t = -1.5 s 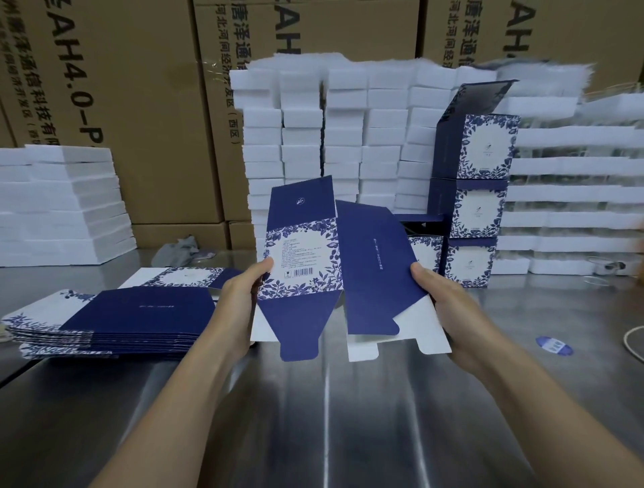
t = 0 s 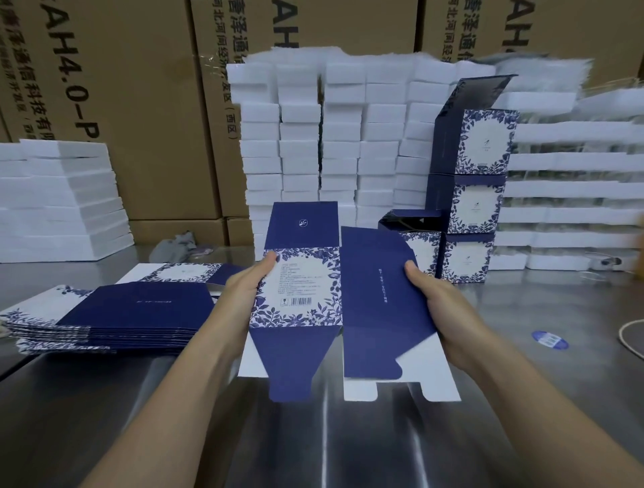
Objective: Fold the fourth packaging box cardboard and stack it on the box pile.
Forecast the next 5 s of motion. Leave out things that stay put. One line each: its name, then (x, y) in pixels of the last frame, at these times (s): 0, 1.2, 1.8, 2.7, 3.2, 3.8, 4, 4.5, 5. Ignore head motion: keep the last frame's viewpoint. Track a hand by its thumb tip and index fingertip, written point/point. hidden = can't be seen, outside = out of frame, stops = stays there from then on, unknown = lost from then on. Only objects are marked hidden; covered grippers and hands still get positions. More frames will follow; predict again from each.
navy floral cardboard box: (342, 297) (336, 295) (347, 298) (337, 259) (350, 272) (344, 281) (342, 286) (353, 283) (336, 268)
left hand: (281, 254)/(293, 264) (271, 255)/(285, 263) (285, 263)/(300, 270) (306, 242)/(315, 229) (286, 242)/(300, 258) (279, 250)/(278, 247) (285, 264)/(295, 251) (330, 326)/(311, 243) (323, 278)/(289, 232)
right hand: (404, 263)/(380, 274) (399, 271)/(378, 281) (414, 262)/(392, 269) (355, 295)/(353, 280) (401, 258)/(391, 273) (401, 267)/(414, 239) (396, 281)/(381, 268) (377, 320)/(399, 241) (368, 281)/(430, 247)

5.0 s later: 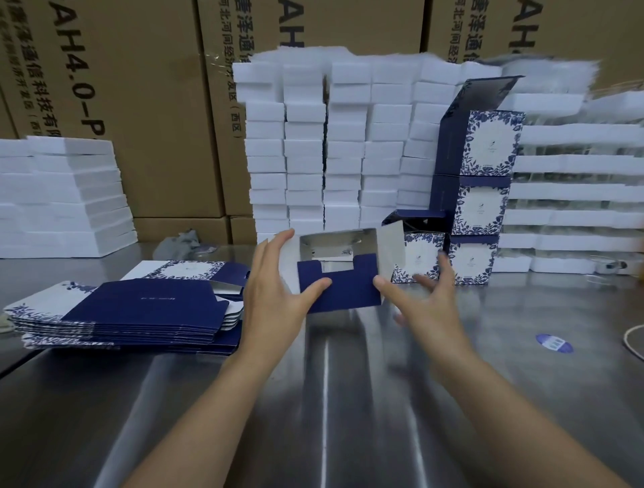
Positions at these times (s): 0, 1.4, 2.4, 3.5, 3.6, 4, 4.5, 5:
navy floral cardboard box: (340, 268) (366, 261) (364, 261) (344, 264) (346, 263) (337, 263) (332, 270) (336, 288)
left hand: (327, 278)/(294, 231) (333, 299)/(363, 310) (340, 299)/(370, 319) (329, 302)/(360, 311) (329, 300)/(358, 313) (343, 301)/(369, 335) (305, 295)/(327, 302) (302, 289)/(317, 290)
right hand: (373, 282)/(435, 248) (365, 300)/(363, 319) (367, 308)/(366, 322) (370, 305)/(370, 320) (363, 307)/(357, 321) (346, 310)/(340, 327) (351, 325)/(349, 320) (366, 280)/(377, 252)

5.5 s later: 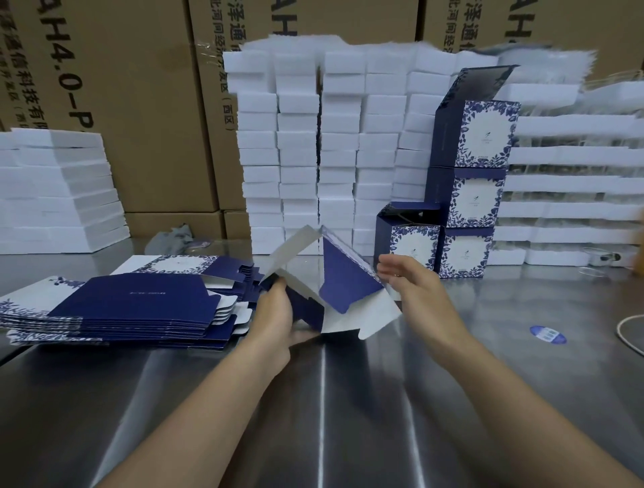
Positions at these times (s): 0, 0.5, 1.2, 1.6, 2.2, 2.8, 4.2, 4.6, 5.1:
navy floral cardboard box: (326, 282) (320, 285) (299, 264) (328, 280) (331, 266) (362, 245) (361, 239) (342, 274) (344, 287)
left hand: (286, 281)/(298, 283) (275, 273)/(282, 278) (271, 272)/(275, 280) (283, 264)/(295, 277) (292, 263)/(304, 268) (339, 267)/(323, 265) (340, 286)/(337, 295) (286, 244)/(318, 239) (325, 272)/(313, 259)
right hand: (389, 278)/(375, 260) (341, 323)/(348, 269) (372, 296)/(368, 266) (357, 273)/(370, 272) (355, 269)/(366, 263) (384, 276)/(371, 304) (379, 283)/(379, 300) (381, 280)/(386, 312) (377, 263)/(400, 303)

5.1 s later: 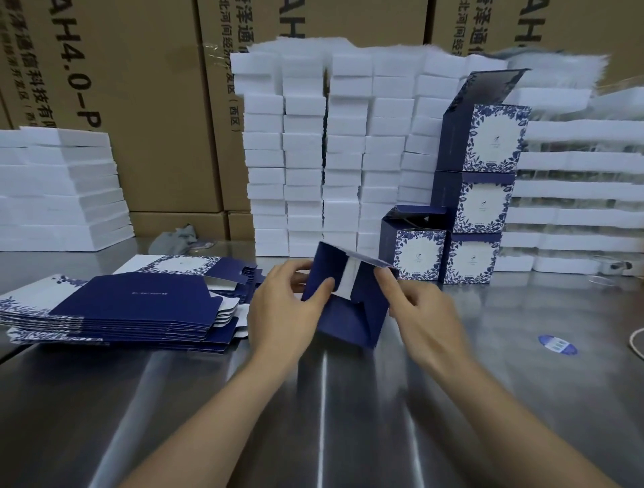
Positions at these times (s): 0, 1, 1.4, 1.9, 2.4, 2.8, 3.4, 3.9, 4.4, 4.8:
navy floral cardboard box: (348, 292) (331, 249) (347, 244) (352, 242) (362, 240) (361, 249) (371, 261) (363, 271) (347, 269) (327, 271)
left hand: (329, 276)/(316, 263) (336, 278)/(331, 286) (324, 287)/(323, 305) (346, 281)/(336, 314) (340, 283)/(331, 311) (331, 286)/(322, 310) (385, 325)/(377, 322) (320, 292)/(319, 239) (348, 277)/(317, 272) (325, 274)/(291, 277)
right hand: (383, 268)/(405, 309) (367, 296)/(363, 314) (374, 292)/(371, 310) (372, 299)/(368, 309) (366, 294)/(370, 311) (359, 288)/(355, 313) (400, 277)/(389, 268) (400, 265)/(405, 249) (387, 285)/(378, 254) (348, 296)/(371, 285)

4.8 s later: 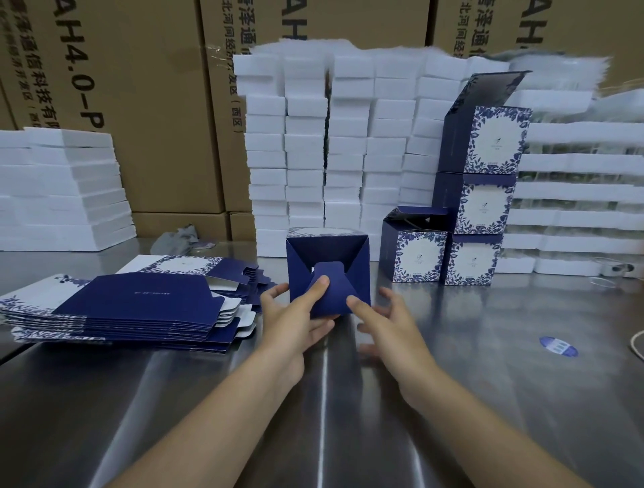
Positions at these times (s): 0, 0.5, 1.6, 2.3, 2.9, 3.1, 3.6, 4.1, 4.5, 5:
navy floral cardboard box: (328, 272) (339, 263) (375, 249) (362, 246) (358, 248) (368, 254) (354, 284) (352, 288) (352, 290) (350, 300)
left hand: (326, 275)/(292, 277) (335, 275)/(308, 272) (347, 297)/(337, 315) (331, 295)/(333, 312) (318, 302)/(315, 309) (329, 306)/(332, 320) (332, 285)/(320, 256) (327, 282)/(321, 277) (326, 284)/(318, 277) (335, 275)/(324, 284)
right hand: (349, 297)/(372, 286) (348, 288)/(348, 321) (361, 298)/(366, 314) (375, 303)/(381, 313) (374, 294)/(379, 294) (379, 283)/(400, 250) (374, 290)/(374, 310) (378, 288)/(377, 294) (376, 289)/(377, 297) (375, 279)/(387, 295)

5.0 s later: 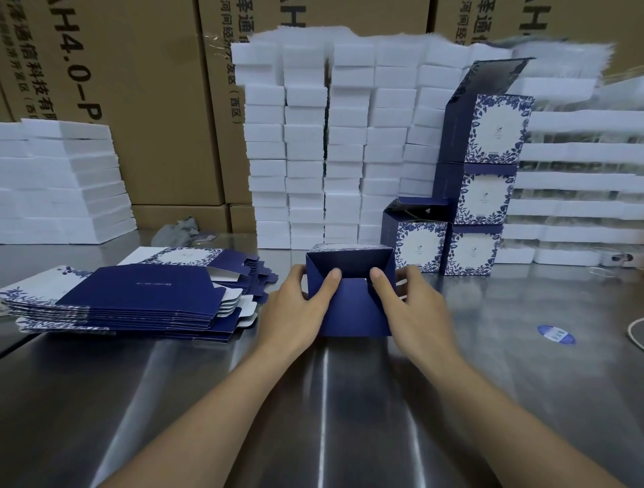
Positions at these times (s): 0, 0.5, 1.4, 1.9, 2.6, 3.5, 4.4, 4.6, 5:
navy floral cardboard box: (350, 290) (350, 273) (350, 258) (342, 252) (338, 263) (416, 290) (366, 278) (333, 258) (339, 254)
left hand: (335, 264)/(324, 274) (342, 276)/(331, 271) (287, 236)/(320, 246) (306, 242)/(302, 229) (290, 235)/(291, 276) (353, 266)/(375, 265) (348, 262)/(340, 258) (317, 261)/(314, 268) (318, 260)/(306, 269)
right hand: (375, 269)/(387, 285) (360, 284)/(379, 263) (396, 252)/(383, 254) (392, 254)/(373, 254) (357, 269)/(356, 267) (368, 308)/(362, 308) (362, 280)/(349, 268) (335, 288)/(330, 280) (346, 282)/(329, 307)

